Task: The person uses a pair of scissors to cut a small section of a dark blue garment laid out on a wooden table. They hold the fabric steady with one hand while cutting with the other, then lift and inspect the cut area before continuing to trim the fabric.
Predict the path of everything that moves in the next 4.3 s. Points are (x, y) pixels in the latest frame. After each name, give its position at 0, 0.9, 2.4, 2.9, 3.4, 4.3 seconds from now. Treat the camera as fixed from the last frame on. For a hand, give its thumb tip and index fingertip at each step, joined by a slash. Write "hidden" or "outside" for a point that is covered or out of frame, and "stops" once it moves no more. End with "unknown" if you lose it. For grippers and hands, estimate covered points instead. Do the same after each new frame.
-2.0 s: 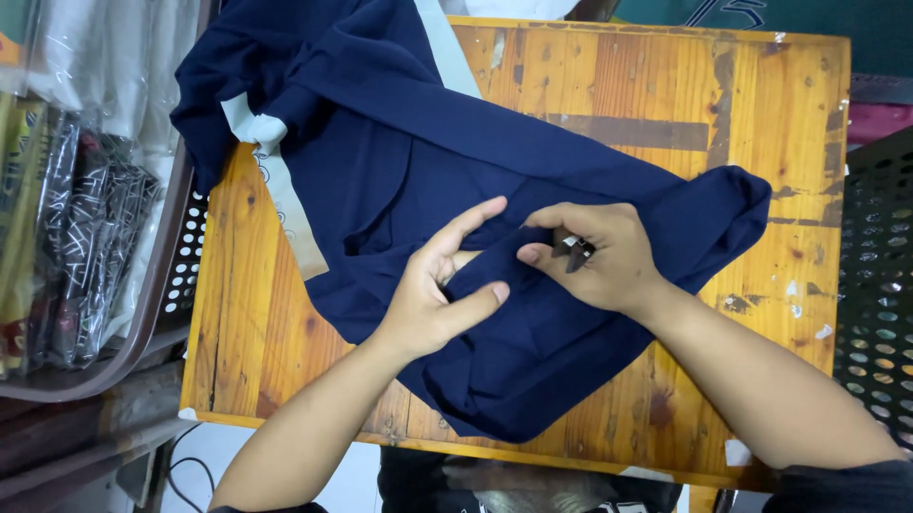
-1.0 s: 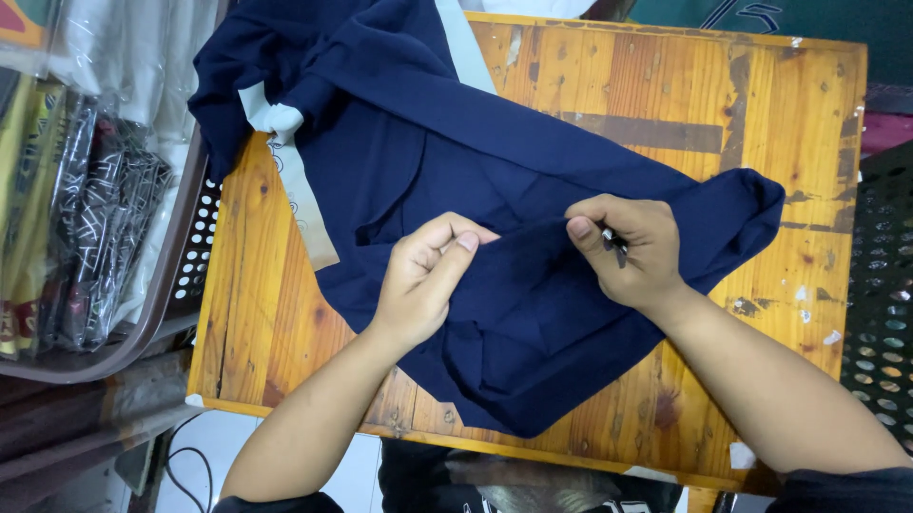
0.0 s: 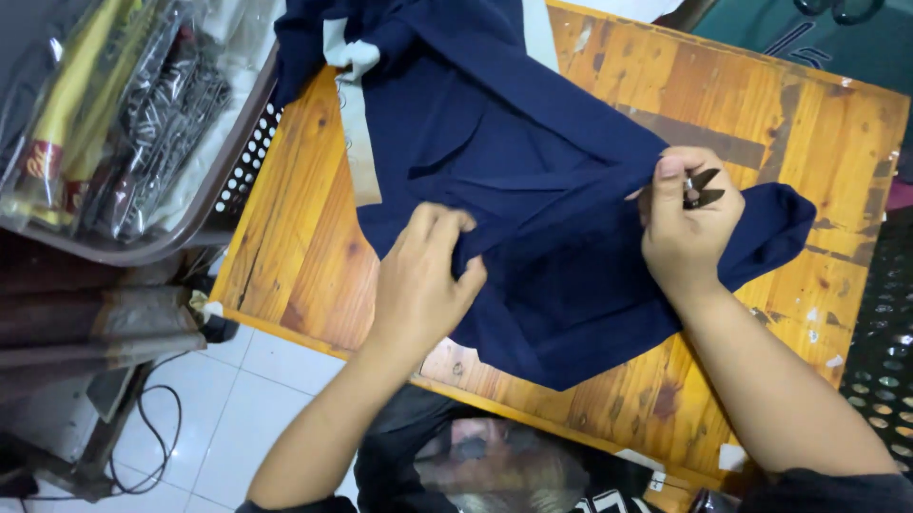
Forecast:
dark blue garment: (521, 178) (499, 212) (469, 227) (439, 242) (479, 281) (436, 291)
black thread snips: (696, 190) (603, 237) (450, 308) (475, 421) (523, 503) (599, 476)
left hand: (473, 260)/(472, 229) (369, 359)/(361, 354) (351, 369)/(367, 354) (334, 382)/(338, 339) (311, 379)/(307, 348) (200, 397)/(194, 355)
right hand: (666, 159)/(647, 174) (552, 253)/(560, 240) (428, 300)/(394, 297) (432, 424)/(465, 410) (479, 481)/(499, 499) (643, 437)/(620, 471)

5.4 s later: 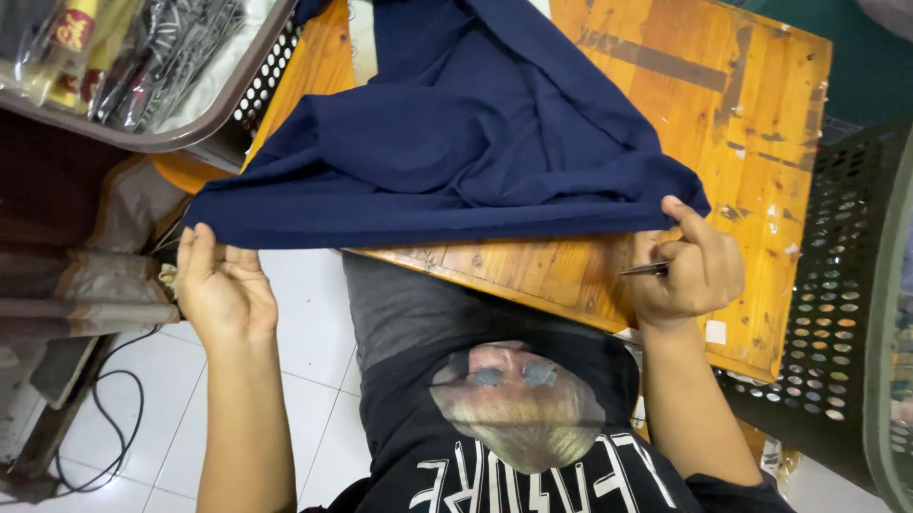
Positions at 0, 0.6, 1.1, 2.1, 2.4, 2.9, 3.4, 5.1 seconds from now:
dark blue garment: (464, 114) (457, 128) (462, 134) (462, 127) (454, 131) (438, 145) (427, 141) (461, 150)
black thread snips: (651, 269) (679, 232) (751, 205) (746, 135) (733, 145) (584, 210) (588, 194) hidden
left hand: (197, 229)/(197, 221) (228, 237)/(215, 230) (267, 245)/(250, 257) (247, 242)/(231, 205) (237, 254)/(214, 246) (221, 247)/(216, 248) (173, 215)/(167, 213) (189, 230)/(159, 196)
right hand: (682, 221)/(660, 266) (682, 226)/(672, 216) (709, 195)/(732, 228) (728, 127)/(747, 154) (686, 152)/(712, 176) (552, 239)/(594, 216) (558, 224)/(590, 208) (671, 116)/(679, 111)

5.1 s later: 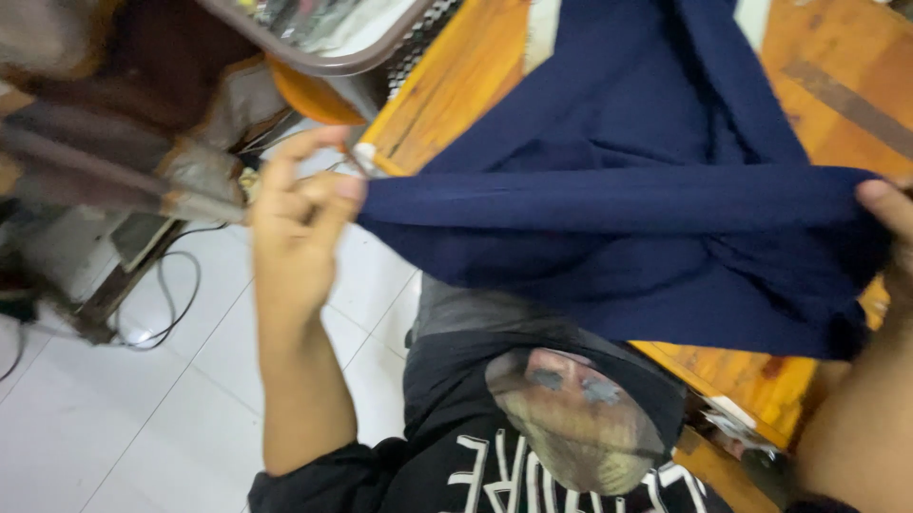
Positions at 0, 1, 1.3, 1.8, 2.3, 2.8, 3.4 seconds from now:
dark blue garment: (635, 164) (655, 152) (652, 143) (784, 108) (846, 64) (794, 47) (718, 41)
left hand: (358, 181)/(337, 135) (359, 145)/(342, 123) (706, 221)/(717, 191) (806, 150)/(774, 151) (734, 2)/(705, 10) outside (795, 53)/(797, 65)
right hand: (868, 186)/(878, 183) (811, 254)/(894, 260) (805, 257)/(889, 258) (887, 286)/outside outside outside outside

